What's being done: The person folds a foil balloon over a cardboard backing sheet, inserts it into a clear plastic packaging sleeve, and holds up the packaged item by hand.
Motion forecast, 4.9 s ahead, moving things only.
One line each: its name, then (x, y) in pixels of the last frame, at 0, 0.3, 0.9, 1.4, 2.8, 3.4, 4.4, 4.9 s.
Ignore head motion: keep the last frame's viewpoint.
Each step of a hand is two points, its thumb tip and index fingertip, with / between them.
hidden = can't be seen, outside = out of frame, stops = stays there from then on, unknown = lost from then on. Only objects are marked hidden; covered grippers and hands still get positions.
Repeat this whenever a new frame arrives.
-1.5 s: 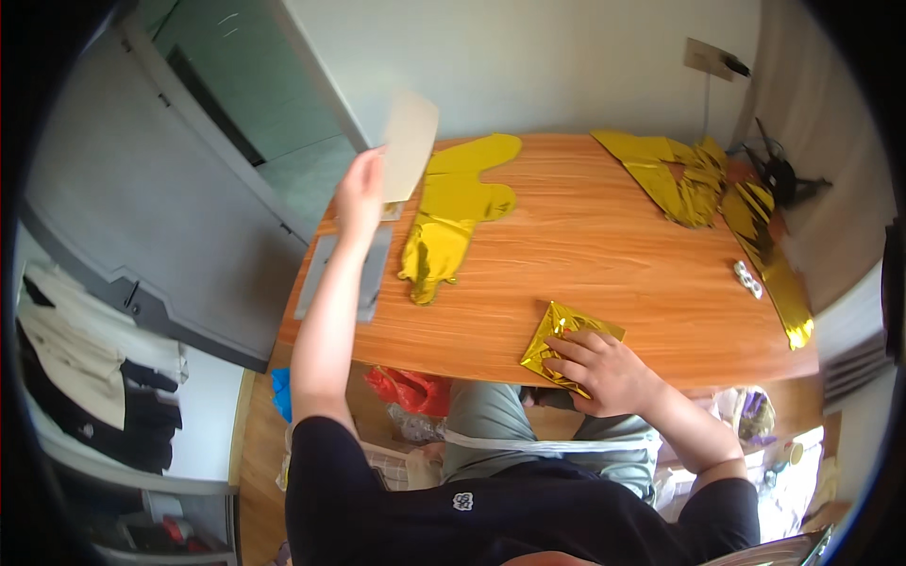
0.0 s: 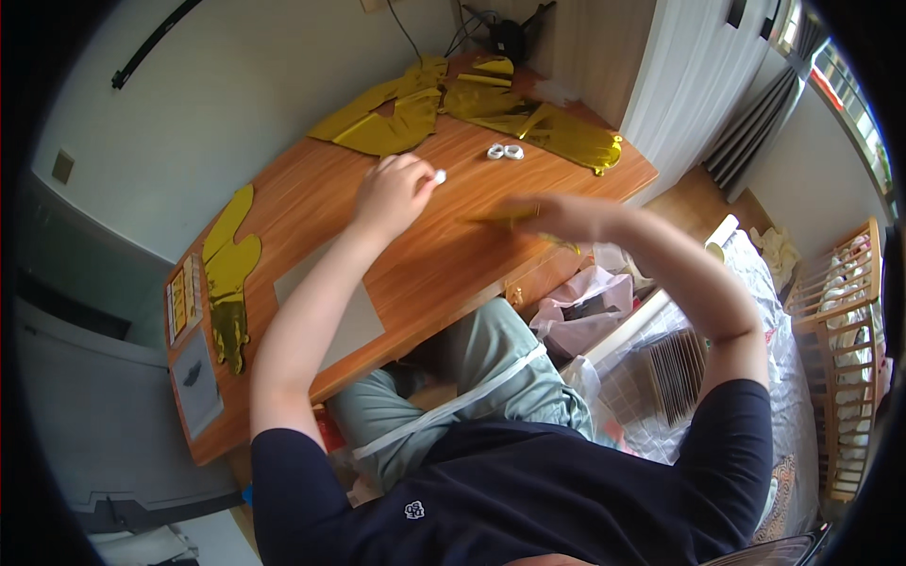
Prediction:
folded gold foil balloon: (512, 221) (454, 198) (346, 279) (327, 289) (352, 311) stops
small white ribbon roll: (440, 177) (336, 290) hidden hidden hidden hidden hidden hidden
left hand: (432, 180)/(427, 180) (333, 295)/(324, 292) (342, 352)/(315, 322) (343, 334)/(297, 304) (359, 351)/(350, 297) (354, 361)/(331, 282) (357, 340)/(363, 302) (357, 336)/(365, 296)
right hand: (528, 227)/(497, 209) (466, 176)/(442, 185) (349, 261)/(339, 262) (335, 289)/(346, 261) (379, 324)/(344, 269) (402, 336)/(347, 276) (376, 344)/(343, 302) (398, 383)/(376, 357)

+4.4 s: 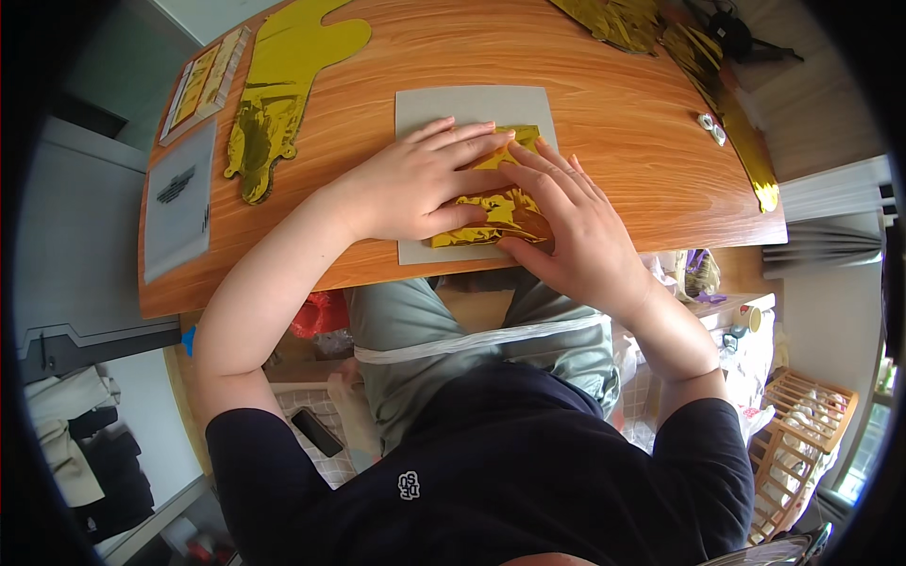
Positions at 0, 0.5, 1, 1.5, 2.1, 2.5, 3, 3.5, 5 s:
right hand: (512, 240)/(508, 163) (511, 302)/(509, 259) (496, 300)/(506, 243) (532, 283)/(516, 242) (524, 245)/(521, 233) (512, 235)/(515, 223) (506, 233)/(518, 224) (508, 241)/(514, 229) (462, 322)/(470, 248)

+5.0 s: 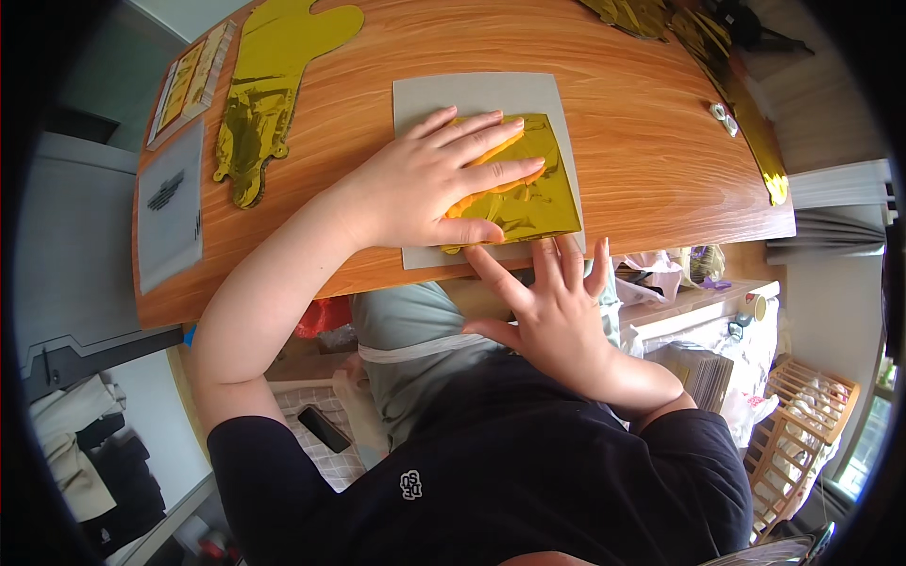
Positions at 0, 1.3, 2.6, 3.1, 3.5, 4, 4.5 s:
right hand: (470, 323)/(476, 246) (545, 235)/(540, 208) (502, 222)/(496, 196) (555, 240)/(546, 214) (568, 249)/(557, 225) (577, 265)/(553, 231) (551, 249)/(551, 216)

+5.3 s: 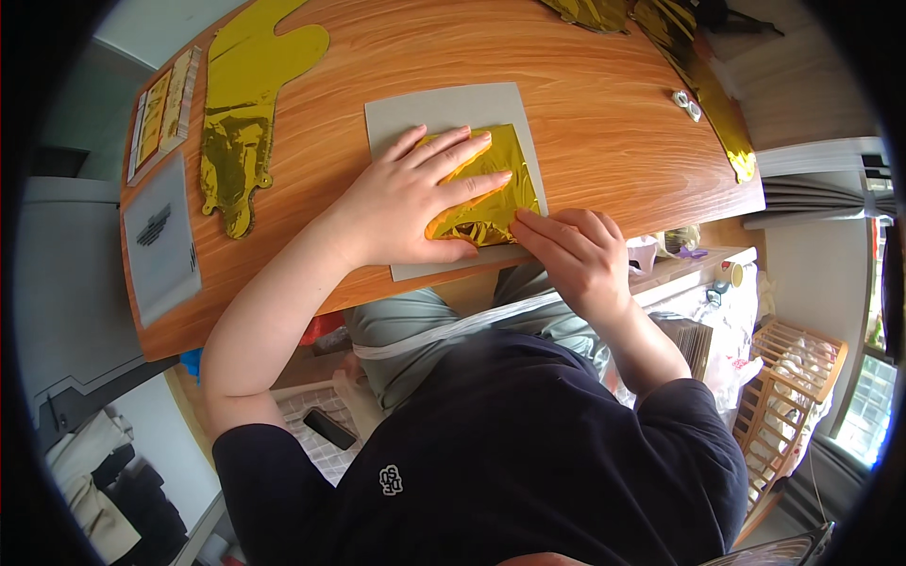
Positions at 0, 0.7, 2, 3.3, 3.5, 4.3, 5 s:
folded gold foil balloon: (477, 188) (480, 187) (462, 193) (474, 194) (471, 192) (461, 193) (458, 185)
left hand: (463, 247)/(507, 177) (464, 252)/(506, 177) (476, 272)/(488, 186) (461, 257)/(499, 234) (459, 254)/(496, 229) (453, 269)/(484, 217) (429, 238)/(425, 127)
right hand: (545, 255)/(524, 225) (556, 246)/(549, 222) (456, 239)/(476, 135) (511, 243)/(508, 112) (512, 247)/(502, 111) (432, 187)/(471, 104) (401, 210)/(439, 113)

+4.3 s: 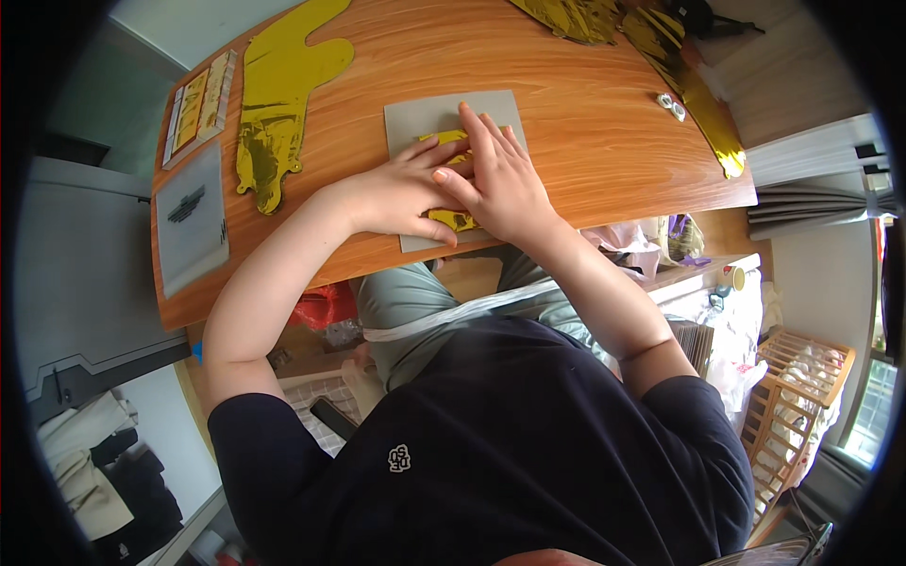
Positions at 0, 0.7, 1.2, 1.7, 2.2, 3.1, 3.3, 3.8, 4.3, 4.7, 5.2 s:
left hand: (454, 247)/(482, 203) (434, 222)/(431, 124) (441, 236)/(429, 135) (441, 234)/(415, 124) (414, 559)/(402, 543) (437, 230)/(441, 223) (440, 236)/(443, 234) (442, 235)/(433, 247) (416, 257)/(427, 248) (425, 210)/(425, 179) (416, 212)/(420, 189)
right hand: (436, 172)/(469, 105) (410, 193)/(443, 113) (436, 160)/(452, 112) (425, 182)/(452, 120) (434, 175)/(456, 122) (438, 170)/(453, 121) (436, 171)/(453, 122) (434, 171)/(452, 123) (436, 172)/(452, 121) (436, 171)/(453, 120) (442, 168)/(453, 123)

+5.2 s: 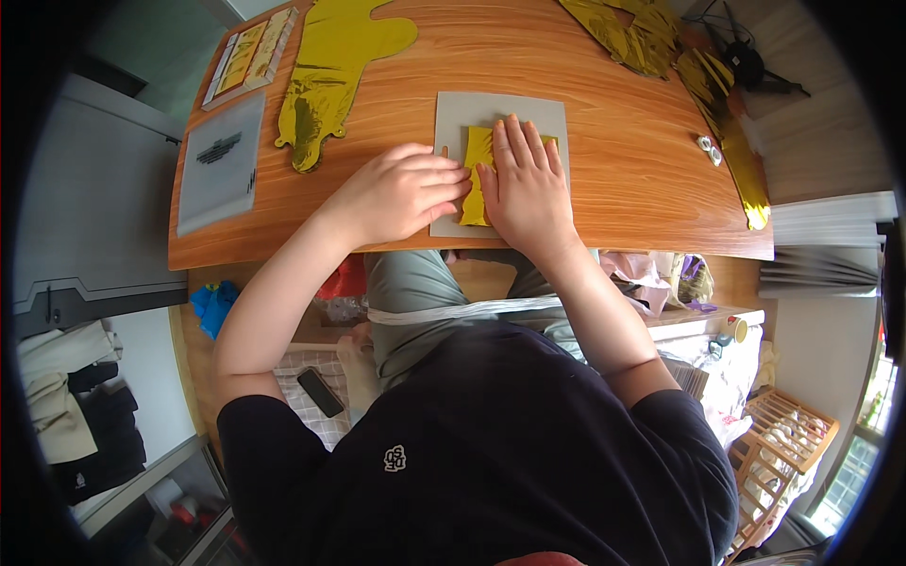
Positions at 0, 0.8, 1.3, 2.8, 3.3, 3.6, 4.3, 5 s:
left hand: (452, 203)/(460, 181) (513, 192)/(542, 151) (520, 184)/(545, 150) (524, 185)/(546, 153) (517, 191)/(542, 152) (518, 199)/(540, 150) (509, 217)/(541, 151) (332, 45)/(325, 26)
right hand: (484, 165)/(504, 124) (553, 193)/(545, 155) (479, 263)/(483, 221) (458, 251)/(482, 210) (466, 263)/(482, 220) (534, 242)/(533, 214) (537, 194)/(539, 176) (483, 189)/(503, 132)

